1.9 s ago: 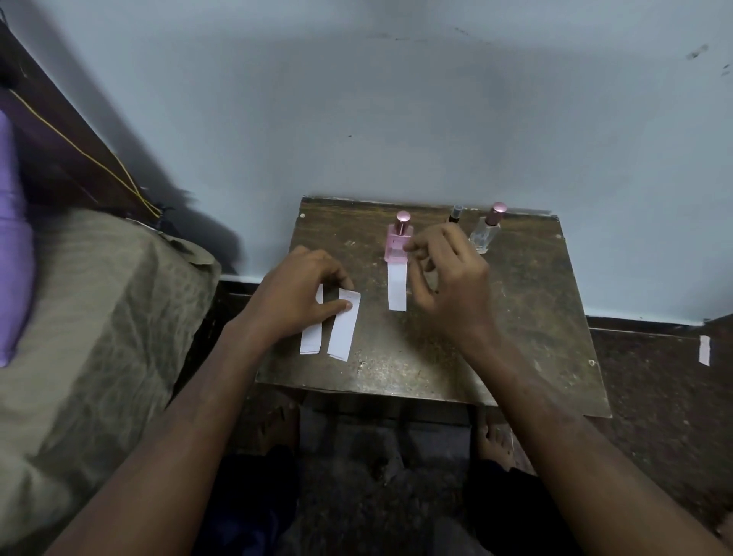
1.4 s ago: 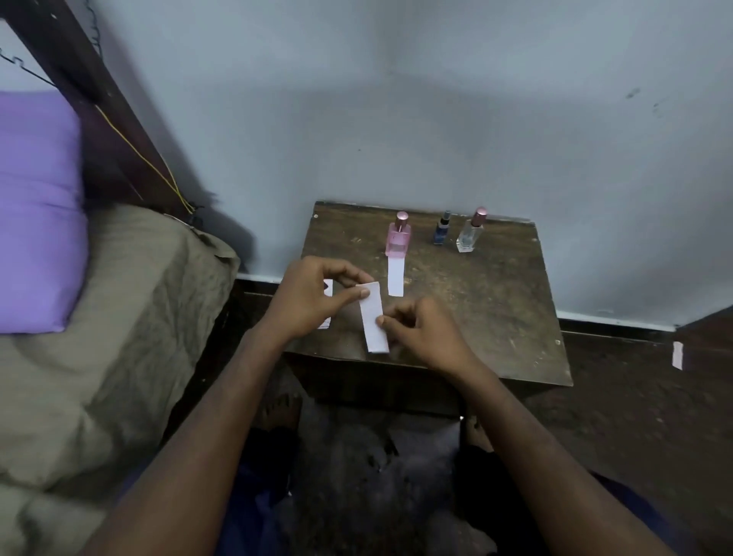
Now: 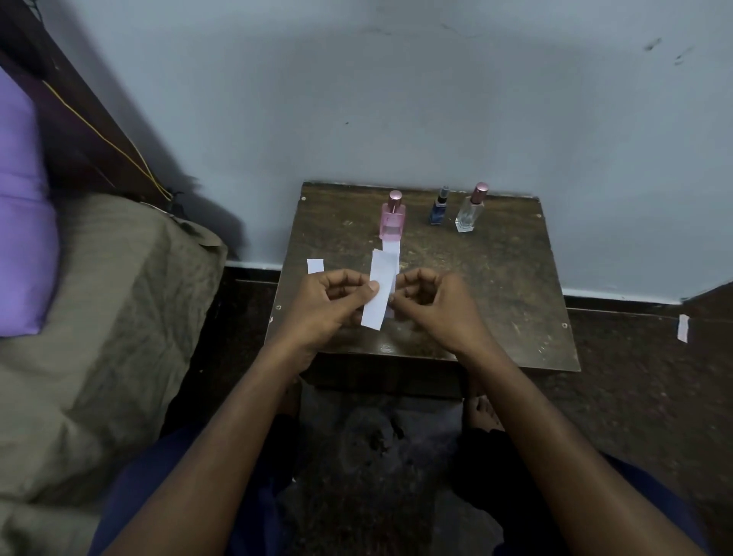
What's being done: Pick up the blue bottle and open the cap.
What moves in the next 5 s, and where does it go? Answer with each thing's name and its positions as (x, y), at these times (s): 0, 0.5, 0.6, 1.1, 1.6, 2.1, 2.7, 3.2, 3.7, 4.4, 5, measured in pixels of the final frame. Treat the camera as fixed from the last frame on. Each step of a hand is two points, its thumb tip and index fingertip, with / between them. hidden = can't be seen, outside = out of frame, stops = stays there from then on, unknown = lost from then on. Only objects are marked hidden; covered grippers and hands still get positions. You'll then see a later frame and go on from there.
white paper strip: (381, 290) (393, 285) (410, 300) (427, 286) (429, 279) (440, 280) (443, 287) stops
white paper strip: (379, 289) (370, 284) (372, 276) (348, 286) (360, 278) (363, 281) (366, 269) stops
small blue spray bottle: (439, 210) (439, 210) (439, 210) (439, 210) (439, 210) (439, 210) (439, 210) (439, 210) (439, 210) (433, 210) (446, 262)
small clear cap: (443, 193) (443, 193) (443, 193) (443, 193) (443, 193) (443, 193) (443, 193) (443, 193) (443, 193) (437, 194) (453, 252)
left hand: (374, 289)/(376, 288) (381, 279)/(381, 284) (378, 273)/(380, 279) (359, 279)/(348, 269) (365, 284)/(355, 249) (367, 281)/(360, 260) (431, 291)/(423, 265) (434, 298)/(438, 284) (427, 282)/(431, 271) (415, 256)/(416, 251) (443, 267)/(441, 246)
right hand: (388, 297)/(391, 289) (392, 294)/(399, 297) (416, 274)/(419, 278) (429, 276)/(434, 282) (428, 271)/(432, 275) (445, 271)/(442, 279) (446, 276)/(454, 274) (448, 278)/(457, 276) (440, 204)/(456, 178) (435, 199)/(441, 201) (444, 262)/(447, 255)

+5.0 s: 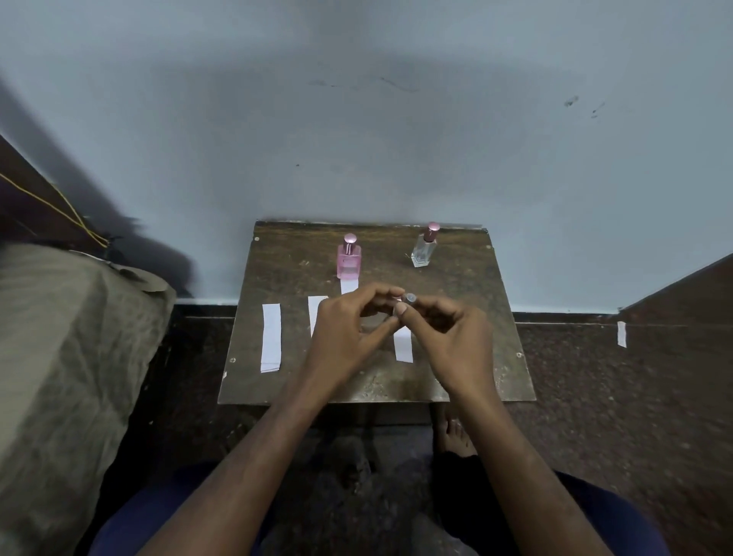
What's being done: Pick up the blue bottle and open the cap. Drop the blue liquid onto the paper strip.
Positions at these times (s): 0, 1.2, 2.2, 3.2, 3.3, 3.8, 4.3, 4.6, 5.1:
white paper strip: (402, 337) (402, 337) (402, 337) (402, 337) (402, 337) (406, 333) (413, 343) (401, 375) (362, 551)
small blue spray bottle: (403, 307) (373, 309) (394, 319) (440, 309) (442, 307) (469, 292) (455, 307) (508, 382) outside
small clear cap: (409, 298) (459, 286) (459, 307) stops
left hand: (400, 313)/(397, 291) (382, 304)/(375, 289) (396, 299)/(388, 278) (390, 311)/(393, 293) (399, 314)/(397, 292) (405, 314)/(397, 296) (391, 318)/(394, 314) (362, 350)/(365, 357) (310, 507)/(302, 495)
right hand: (401, 308)/(403, 300) (455, 285)/(470, 288) (400, 294)/(380, 288) (433, 287)/(433, 293) (436, 283)/(438, 285) (463, 273)/(458, 258) (447, 296)/(444, 280) (498, 354)/(489, 340) outside

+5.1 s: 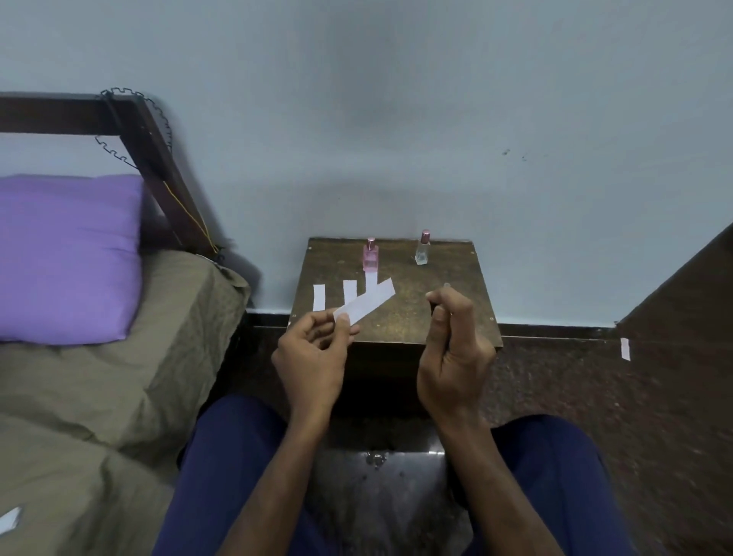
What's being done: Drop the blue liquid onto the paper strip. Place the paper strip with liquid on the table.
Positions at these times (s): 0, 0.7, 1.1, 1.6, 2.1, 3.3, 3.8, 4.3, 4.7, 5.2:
white paper strip: (365, 303) (385, 280) (389, 284) (392, 288) (392, 289) (361, 262) (371, 263) (364, 253) (359, 255) (370, 274)
small blue spray bottle: (434, 307) (446, 286) (462, 283) (482, 282) (479, 283) (420, 272) (402, 260) (398, 257) stops
left hand: (345, 315)/(341, 313) (360, 299)/(356, 300) (365, 300)/(360, 300) (368, 301)/(364, 301) (368, 300)/(365, 301) (357, 289)/(355, 291) (365, 286)/(363, 286) (353, 275)/(352, 275) (352, 274)/(350, 271) (370, 287)/(369, 282)
right hand: (449, 303)/(436, 292) (463, 283)/(452, 272) (481, 280)/(468, 271) (498, 283)/(487, 269) (496, 283)/(485, 271) (419, 268)/(421, 261) (404, 255)/(408, 251) (401, 251)/(404, 251) (400, 250)/(410, 242) (410, 270)/(406, 268)

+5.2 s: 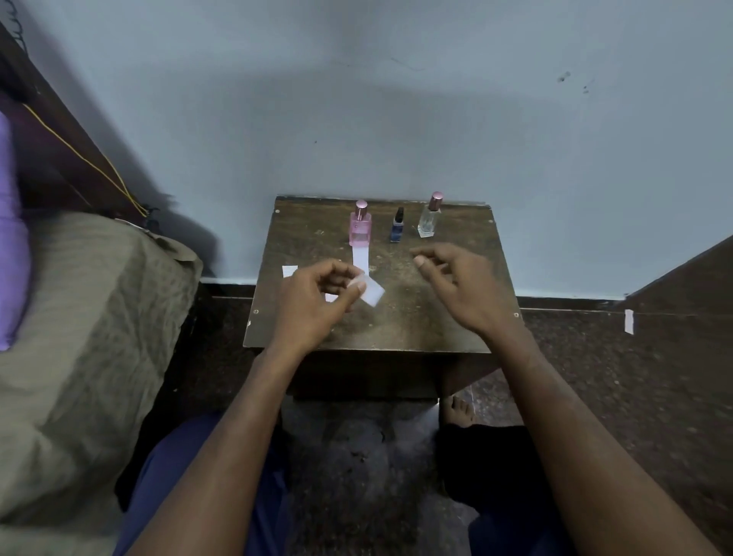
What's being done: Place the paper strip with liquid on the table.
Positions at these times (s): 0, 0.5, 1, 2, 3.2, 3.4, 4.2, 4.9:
white paper strip: (369, 289) (397, 278) (394, 280) (446, 236) (507, 219) (432, 304) (405, 314) (500, 255)
left hand: (361, 283)/(359, 275) (391, 292)/(392, 277) (373, 296)/(371, 294) (375, 333)/(367, 333) (408, 346)/(395, 297) stops
right hand: (419, 259)/(413, 253) (398, 285)/(394, 287) (412, 278)/(413, 272) (464, 248)/(466, 248) (502, 245)/(494, 246) (443, 307)/(454, 310) (432, 308)/(438, 315) (442, 281)/(449, 280)

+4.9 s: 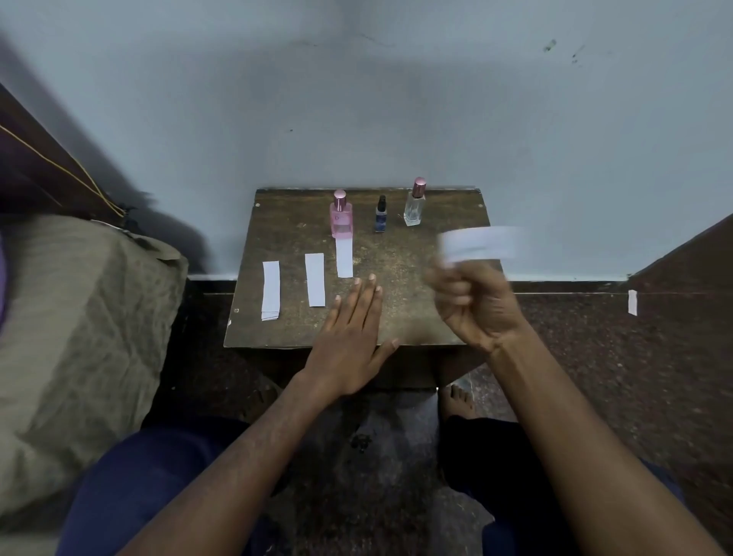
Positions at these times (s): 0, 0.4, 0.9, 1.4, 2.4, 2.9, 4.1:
white paper strip: (478, 244) (386, 305) (405, 251) (399, 308) (387, 308) (397, 289) (387, 269)
left hand: (397, 336)/(377, 286) (398, 337)/(378, 288) (394, 335)/(377, 286) (390, 327)/(377, 283) (365, 272)/(384, 282) (378, 303)/(377, 302) (381, 271)/(382, 248)
right hand: (417, 275)/(426, 272) (406, 304)/(415, 305) (428, 261)/(443, 265) (420, 303)/(430, 304) (411, 301)/(419, 302) (424, 276)/(425, 269) (392, 242)/(392, 239)

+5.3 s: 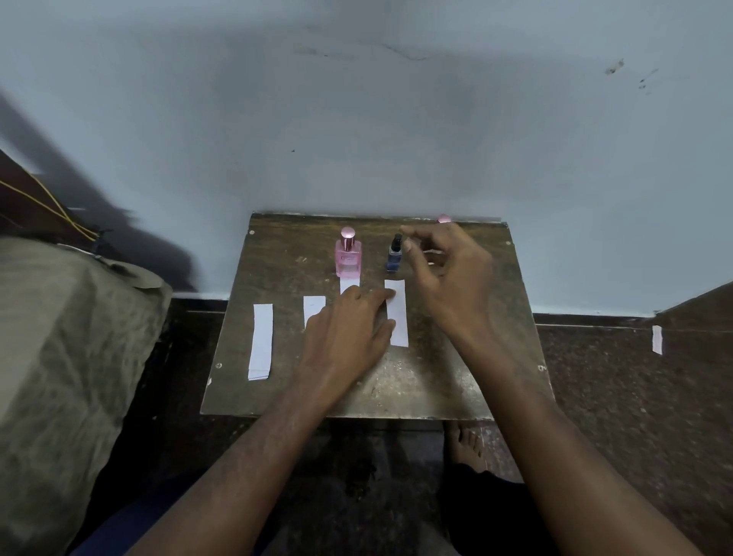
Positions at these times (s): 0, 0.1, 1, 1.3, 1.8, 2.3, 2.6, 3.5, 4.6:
white paper strip: (396, 313) (396, 313) (396, 313) (395, 312) (395, 290) stops
white paper strip: (313, 310) (313, 310) (313, 310) (313, 310) (313, 310) (313, 310) (313, 310) (338, 338) (410, 352)
left hand: (391, 314)/(391, 281) (390, 313)/(390, 280) (389, 313)/(390, 279) (395, 317)/(394, 284) (392, 298)/(390, 264) (393, 301)/(392, 277) (389, 295)/(390, 285) (316, 320)/(311, 317) (406, 338)/(407, 334)
right hand: (413, 242)/(409, 229) (412, 232)/(413, 225) (398, 245)/(402, 245) (402, 246)/(409, 244) (409, 249)/(423, 234) (400, 250)/(411, 236) (397, 254)/(408, 238) (363, 324)/(368, 316) (418, 334)/(420, 330)

